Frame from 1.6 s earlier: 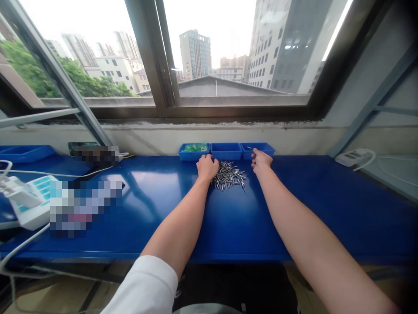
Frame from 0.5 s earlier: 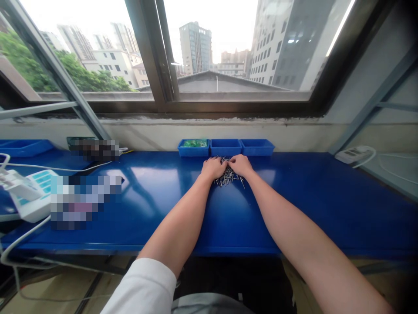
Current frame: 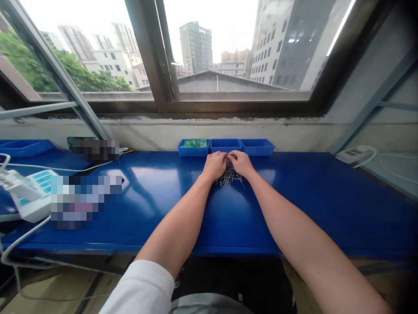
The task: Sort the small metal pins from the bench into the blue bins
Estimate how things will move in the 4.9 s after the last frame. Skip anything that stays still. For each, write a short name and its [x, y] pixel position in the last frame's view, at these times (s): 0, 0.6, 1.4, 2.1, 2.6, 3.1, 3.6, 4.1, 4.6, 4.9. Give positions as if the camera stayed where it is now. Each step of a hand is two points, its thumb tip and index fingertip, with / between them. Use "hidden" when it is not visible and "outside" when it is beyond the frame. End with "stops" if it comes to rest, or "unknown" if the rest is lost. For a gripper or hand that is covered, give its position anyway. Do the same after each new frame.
small metal pin: hidden [229, 158] [243, 145] hidden hidden hidden hidden hidden hidden hidden
left hand: [226, 158]/[228, 155] [222, 157]/[226, 159] [217, 157]/[219, 158] [218, 161]/[219, 160] [219, 161]/[221, 161] [222, 158]/[224, 155] [222, 159]/[225, 161] [222, 156]/[225, 156] [220, 160]/[221, 158] [221, 161]/[221, 158]
right hand: [229, 156]/[227, 159] [230, 159]/[229, 160] [244, 147]/[244, 153] [248, 149]/[248, 150] [232, 164]/[231, 165] [232, 156]/[231, 160] [230, 159]/[230, 158] [233, 155]/[231, 155] [242, 155]/[248, 142] [235, 158]/[236, 155]

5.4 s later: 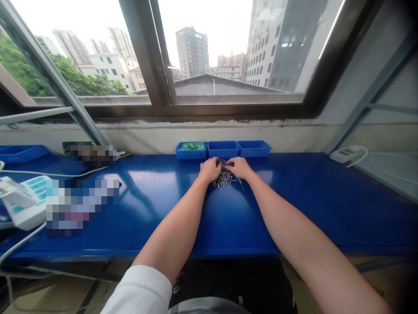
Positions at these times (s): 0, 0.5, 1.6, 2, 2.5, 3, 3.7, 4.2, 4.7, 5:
right hand: [225, 167]/[225, 167] [227, 164]/[225, 161] [237, 158]/[243, 143] [231, 161]/[232, 158] [228, 167]/[227, 167] [230, 160]/[230, 158] [226, 158]/[226, 157] [233, 154]/[232, 150] [236, 157]/[242, 145] [237, 156]/[237, 152]

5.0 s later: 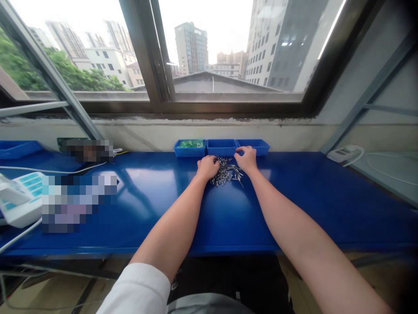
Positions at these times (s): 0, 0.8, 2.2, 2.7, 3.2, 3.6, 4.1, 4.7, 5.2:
right hand: [236, 154]/[236, 151] [228, 164]/[228, 167] [231, 152]/[229, 154] [236, 150]/[241, 143] [226, 163]/[227, 161] [225, 167]/[225, 168] [226, 167]/[224, 167] [226, 167]/[226, 169] [227, 165]/[228, 170]

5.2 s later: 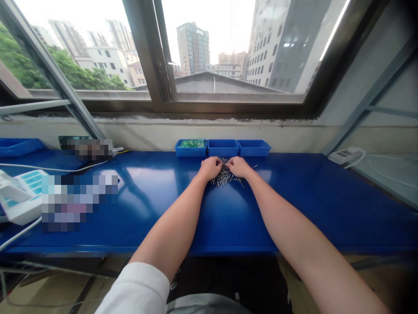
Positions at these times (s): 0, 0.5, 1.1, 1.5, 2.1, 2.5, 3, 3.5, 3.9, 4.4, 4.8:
small metal pin: hidden hidden [228, 159] [223, 157] [239, 146] hidden hidden hidden hidden hidden hidden
right hand: [227, 165]/[228, 170] [227, 165]/[229, 167] [232, 153]/[232, 160] [226, 156]/[225, 159] [239, 154]/[241, 146] [240, 155]/[246, 143] [237, 157]/[244, 145] [225, 166]/[226, 162] [227, 159]/[226, 161] [228, 156]/[227, 157] [227, 157]/[227, 156]

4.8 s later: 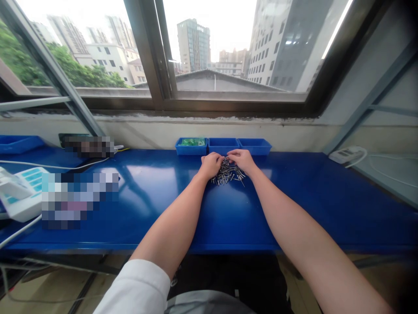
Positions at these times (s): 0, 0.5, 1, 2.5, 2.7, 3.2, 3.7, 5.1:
left hand: [223, 157]/[224, 161] [221, 156]/[222, 158] [222, 155]/[220, 154] [222, 161]/[221, 160] [223, 161]/[222, 161] [216, 160]/[214, 159] [214, 159]/[212, 160] [223, 163]/[224, 162]
right hand: [228, 156]/[228, 155] [228, 156]/[228, 155] [231, 153]/[230, 152] [225, 164]/[229, 160] [228, 160]/[230, 159] [238, 158]/[244, 157] [228, 162]/[228, 160] [229, 161]/[227, 166]

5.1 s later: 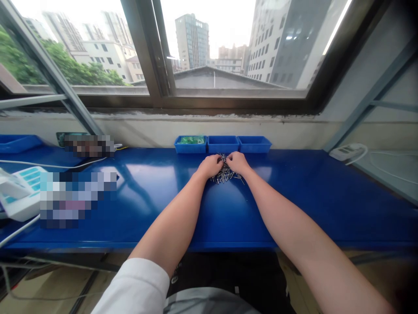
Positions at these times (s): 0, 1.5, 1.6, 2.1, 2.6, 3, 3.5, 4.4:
left hand: [222, 161]/[224, 160] [219, 156]/[220, 148] [217, 156]/[219, 149] [220, 157]/[220, 151] [228, 162]/[225, 156] stops
right hand: [228, 159]/[227, 163] [238, 147]/[236, 146] [241, 146]/[240, 143] [241, 152]/[247, 139] [227, 159]/[226, 156] [226, 159]/[225, 156] unknown

